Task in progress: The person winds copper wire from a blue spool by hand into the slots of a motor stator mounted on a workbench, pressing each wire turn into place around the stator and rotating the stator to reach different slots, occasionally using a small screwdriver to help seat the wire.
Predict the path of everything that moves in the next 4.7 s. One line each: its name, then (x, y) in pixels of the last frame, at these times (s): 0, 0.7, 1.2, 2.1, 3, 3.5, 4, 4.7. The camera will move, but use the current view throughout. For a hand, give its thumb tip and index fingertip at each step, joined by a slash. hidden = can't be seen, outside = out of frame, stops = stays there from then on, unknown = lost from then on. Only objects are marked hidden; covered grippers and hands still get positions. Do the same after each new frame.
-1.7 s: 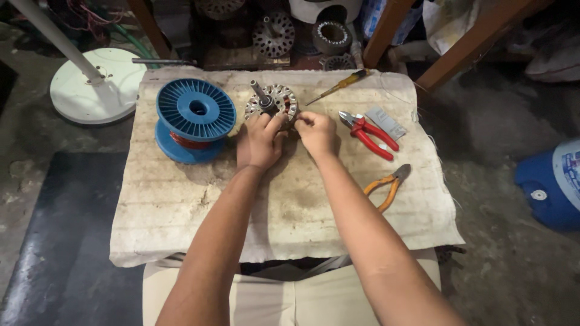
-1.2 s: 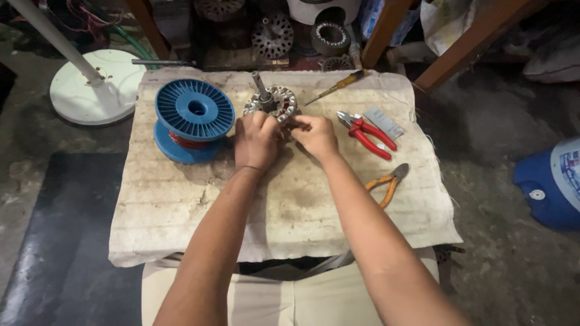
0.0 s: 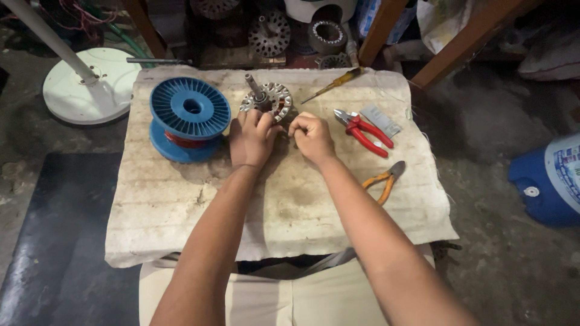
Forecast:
thin copper wire strand: (289, 132) (282, 130) (285, 134) (291, 122) (292, 123) (286, 122) (289, 120) (294, 116)
right hand: (297, 130)/(293, 132) (285, 134)/(290, 128) (289, 136)/(288, 131) (295, 122)/(290, 120) (301, 127)/(297, 124) (297, 126)/(289, 122) (295, 123)/(290, 120) (294, 118)/(295, 114)

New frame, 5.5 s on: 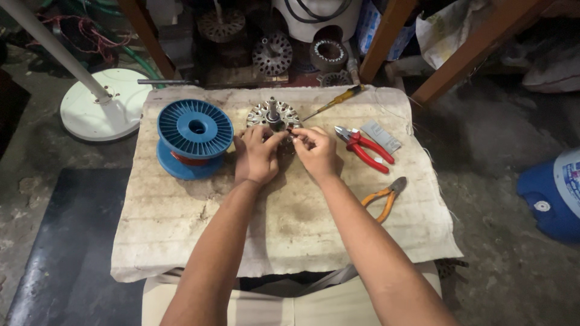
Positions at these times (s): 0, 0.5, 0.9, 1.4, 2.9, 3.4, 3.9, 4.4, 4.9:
thin copper wire strand: (291, 132) (295, 135) (295, 132) (287, 137) (289, 135) (267, 139) (289, 135) (286, 133) (295, 132)
left hand: (271, 154)/(287, 134) (272, 147)/(278, 127) (275, 144)/(277, 123) (277, 142)/(279, 124) (283, 156)/(275, 141) (251, 156)/(252, 158) (310, 209)/(326, 186) (222, 177)/(220, 175) (416, 206)/(429, 206)
right hand: (295, 139)/(294, 130) (296, 140)/(296, 133) (295, 141)/(296, 128) (298, 144)/(288, 136) (288, 133)/(294, 136) (288, 137)/(287, 120) (291, 128)/(286, 132) (293, 125)/(285, 129) (300, 128)/(294, 113)

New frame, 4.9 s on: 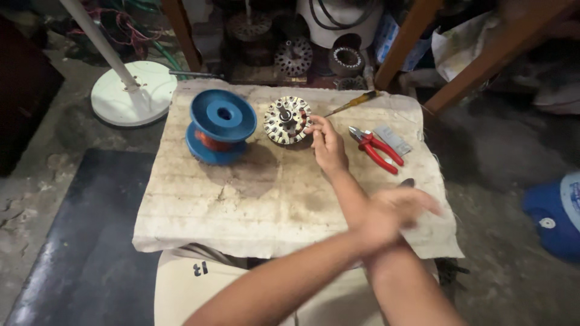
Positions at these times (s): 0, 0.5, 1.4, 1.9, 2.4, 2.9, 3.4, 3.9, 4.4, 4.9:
thin copper wire strand: (309, 130) (307, 129) (308, 130) (307, 130) (308, 128) (310, 128) (310, 131) (310, 133) (312, 142) (349, 104)
left hand: (421, 209)/(434, 209) (265, 203)/(266, 186) (407, 207)/(418, 208) (335, 262)/(321, 259) (365, 177)/(373, 126) (289, 207)/(304, 178) (301, 150)/(300, 122) (295, 152)/(295, 133) (300, 150)/(301, 127) (301, 145)/(305, 127)
right hand: (313, 128)/(309, 113) (311, 128)/(307, 117) (311, 129)/(308, 118) (311, 129)/(307, 119) (326, 142)/(316, 122) (313, 128)/(310, 123) (310, 128)/(309, 126) (308, 131)/(309, 129) (311, 138)/(312, 143) (370, 92)/(359, 100)

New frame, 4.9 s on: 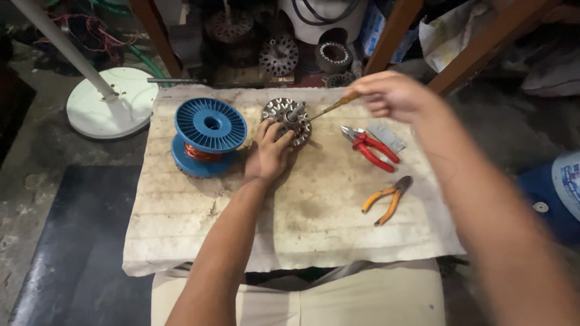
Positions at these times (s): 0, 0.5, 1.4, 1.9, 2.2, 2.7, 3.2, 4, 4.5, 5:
thin copper wire strand: (340, 101) (342, 110) (314, 124) (307, 132) (307, 129) (298, 136) (297, 138) (299, 127) (308, 122) (302, 133)
left hand: (292, 146)/(296, 128) (291, 149)/(294, 131) (294, 153)/(290, 138) (296, 153)/(298, 138) (296, 151)/(295, 132) (286, 144)/(289, 122) (287, 146)/(287, 124) (281, 150)/(293, 130) (284, 152)/(293, 124) (286, 149)/(287, 123)
right hand: (360, 88)/(350, 97) (347, 117)/(345, 106) (314, 124)/(314, 125) (308, 133)/(311, 131) (311, 132)/(313, 130) (301, 140)/(298, 136) (306, 139)/(298, 138) (300, 132)/(299, 112) (309, 119)/(313, 121) (305, 138)/(303, 136)

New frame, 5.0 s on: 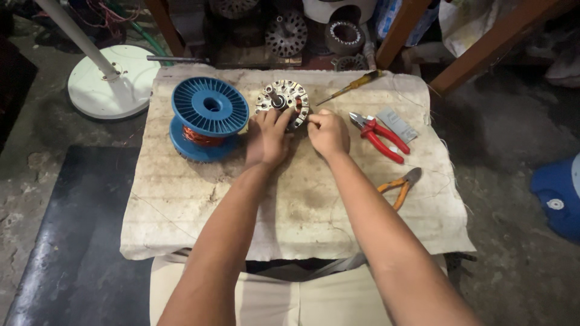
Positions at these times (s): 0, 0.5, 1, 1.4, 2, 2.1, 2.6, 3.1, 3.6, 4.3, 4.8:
thin copper wire strand: (308, 119) (304, 124) (303, 122) (298, 121) (307, 133) (312, 136) (300, 136) (307, 129) (299, 116) (314, 108) (311, 110)
left hand: (291, 135)/(293, 107) (290, 136)/(294, 110) (290, 137)/(296, 111) (291, 138)/(298, 114) (295, 138)/(300, 113) (294, 139)/(300, 115) (294, 138)/(300, 113) (293, 138)/(299, 113) (292, 138)/(298, 114) (291, 137)/(303, 114) (290, 136)/(307, 114)
right hand: (311, 124)/(309, 122) (312, 124)/(307, 123) (308, 122)/(304, 123) (303, 124)/(299, 124) (320, 136)/(307, 132) (316, 139)/(316, 137) (299, 134)/(304, 138) (312, 130)/(307, 125) (301, 122)/(299, 121) (316, 113)/(320, 111) (313, 113)/(314, 112)

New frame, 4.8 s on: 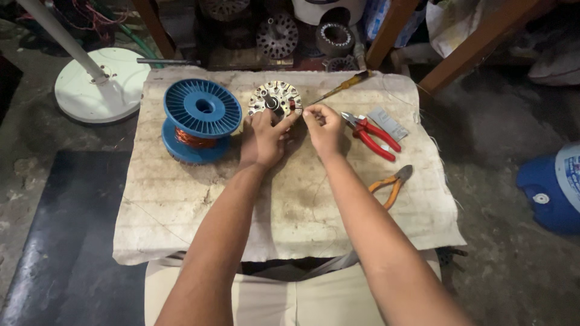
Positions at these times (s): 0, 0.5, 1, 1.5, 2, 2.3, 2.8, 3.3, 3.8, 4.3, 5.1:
thin copper wire strand: (304, 110) (303, 111) (299, 122) (296, 126) (292, 117) (293, 110) (302, 110) (305, 102) (304, 107) (301, 117) (297, 124)
left hand: (283, 137)/(300, 115) (283, 138)/(290, 110) (284, 136)/(286, 110) (284, 135)/(286, 111) (282, 130)/(288, 117) (286, 136)/(290, 115) (286, 134)/(297, 112) (286, 135)/(296, 112) (286, 136)/(289, 107) (286, 136)/(289, 109) (284, 133)/(284, 110)
right hand: (305, 114)/(306, 113) (306, 114)/(308, 112) (301, 126)/(298, 120) (305, 127)/(299, 127) (299, 124)/(294, 119) (295, 110)/(289, 107) (302, 105)/(305, 105) (307, 100)/(313, 107) (304, 106)/(305, 103) (303, 121)/(301, 113) (302, 125)/(298, 123)

